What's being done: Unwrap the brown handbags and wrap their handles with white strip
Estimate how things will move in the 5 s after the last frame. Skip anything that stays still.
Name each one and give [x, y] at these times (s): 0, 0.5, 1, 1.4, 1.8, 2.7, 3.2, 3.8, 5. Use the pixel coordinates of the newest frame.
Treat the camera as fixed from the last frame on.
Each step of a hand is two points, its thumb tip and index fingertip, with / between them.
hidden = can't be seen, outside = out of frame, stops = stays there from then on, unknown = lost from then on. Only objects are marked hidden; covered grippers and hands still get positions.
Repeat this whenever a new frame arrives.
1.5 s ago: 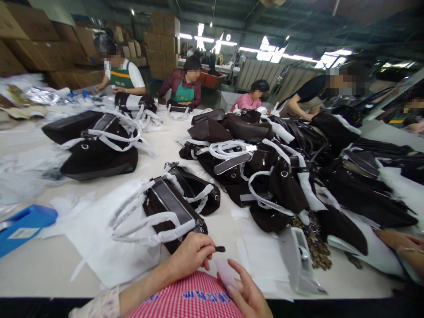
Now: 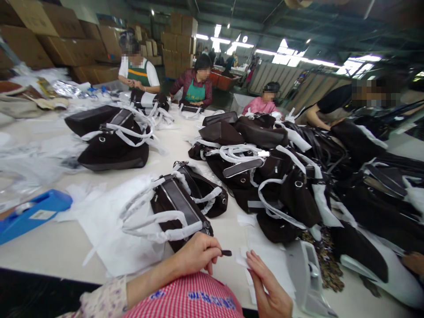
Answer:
dark brown handbag with white-wrapped handles: [179, 212] [177, 212] [177, 213] [176, 212] [177, 212] [177, 217] [170, 234] [165, 236] [175, 229]
small white wrapping strip: [244, 261] [240, 259] [230, 258] [218, 253] [218, 256] [215, 267] [180, 283] [156, 308] hidden
left hand: [220, 254]/[217, 264] [219, 257]/[216, 266] [218, 257]/[217, 265] [215, 258]/[223, 253] [200, 256]/[200, 263] [213, 259]/[217, 265] [189, 290]/[182, 295] outside [161, 291]/[163, 291]
right hand: [251, 273]/[245, 261] [249, 272]/[242, 260] [244, 269]/[233, 259] [229, 266]/[220, 259] [224, 262]/[220, 262] [215, 257]/[203, 234] [201, 267]/[181, 270] [171, 298]/[161, 293] [166, 291]/[166, 286]

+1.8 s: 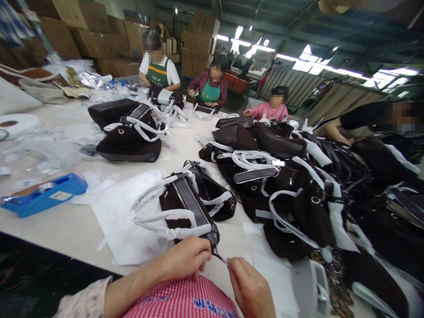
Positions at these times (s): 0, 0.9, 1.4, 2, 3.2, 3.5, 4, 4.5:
dark brown handbag with white-wrapped handles: [187, 210] [187, 216] [180, 231] [175, 233] [183, 227] stops
small white wrapping strip: [226, 261] [222, 272] [187, 282] [162, 302] hidden hidden [177, 293] [170, 292]
left hand: [209, 259]/[209, 266] [220, 263]/[224, 270] [195, 291]/[188, 295] [170, 316]/outside [166, 286]/[168, 286] [166, 284]/[171, 288] [173, 287]/[174, 298] [174, 305]/[176, 305]
right hand: [232, 268]/[227, 268] [223, 261]/[212, 236] [208, 269]/[189, 269] [176, 295]/[167, 289] [171, 287]/[171, 281] [176, 288]/[163, 278] [182, 285]/[178, 289] [180, 281]/[179, 293]

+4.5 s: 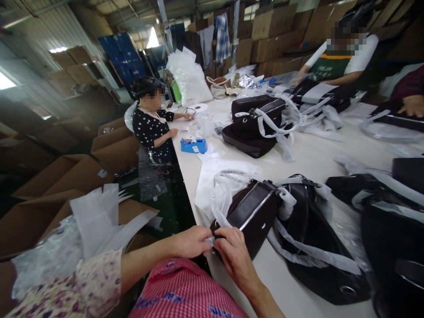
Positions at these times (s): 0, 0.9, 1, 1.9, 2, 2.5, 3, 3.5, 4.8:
left hand: [207, 250]/[208, 252] [208, 254]/[212, 256] [210, 252]/[215, 255] [214, 249]/[210, 250] [215, 249]/[210, 251] [217, 253]/[209, 253] [213, 248]/[212, 251] [215, 240]/[216, 248] [216, 244]/[213, 257]
right hand: [220, 244]/[214, 249] [221, 253]/[208, 237] [222, 253]/[207, 232] [219, 246]/[214, 244] [218, 244]/[215, 245] [220, 249]/[213, 247] [223, 245]/[216, 248] [223, 240]/[219, 243] [222, 250]/[217, 246]

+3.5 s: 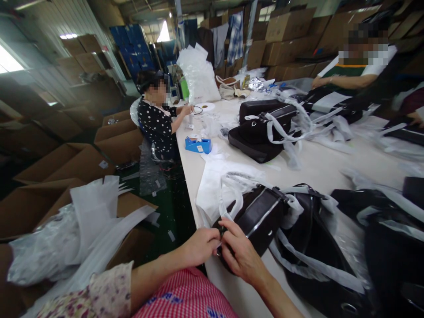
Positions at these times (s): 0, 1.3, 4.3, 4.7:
left hand: [217, 242]/[217, 251] [217, 247]/[213, 260] [223, 250]/[218, 257] [219, 249]/[215, 259]
right hand: [225, 243]/[221, 246] [223, 253]/[218, 249] outside [221, 251]/[219, 266]

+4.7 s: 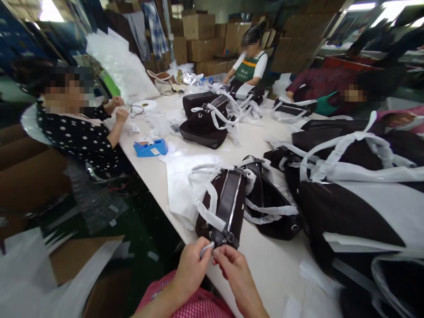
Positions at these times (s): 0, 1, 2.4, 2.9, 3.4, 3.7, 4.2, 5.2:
dark brown handbag with white-wrapped handles: [223, 208] [224, 209] [215, 212] [213, 215] [215, 216] [219, 212] stops
left hand: [209, 247]/[210, 259] [203, 244]/[204, 255] [222, 252]/[221, 270] [211, 254]/[213, 278] [210, 260]/[218, 285] [237, 258]/[231, 275] [232, 263]/[229, 270] [207, 257]/[202, 255]
right hand: [213, 248]/[215, 263] [204, 246]/[209, 253] [205, 242]/[196, 270] [205, 245]/[201, 277] [208, 253]/[211, 265] [212, 244]/[211, 255] [209, 240]/[208, 250] [210, 252]/[215, 262]

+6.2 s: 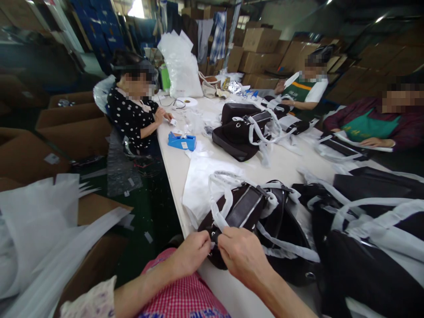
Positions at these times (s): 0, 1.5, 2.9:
left hand: [212, 242]/[208, 251] [206, 242]/[207, 249] [206, 251]/[207, 253]
right hand: [222, 242]/[223, 252] [210, 241]/[209, 238] [211, 240]/[207, 248]

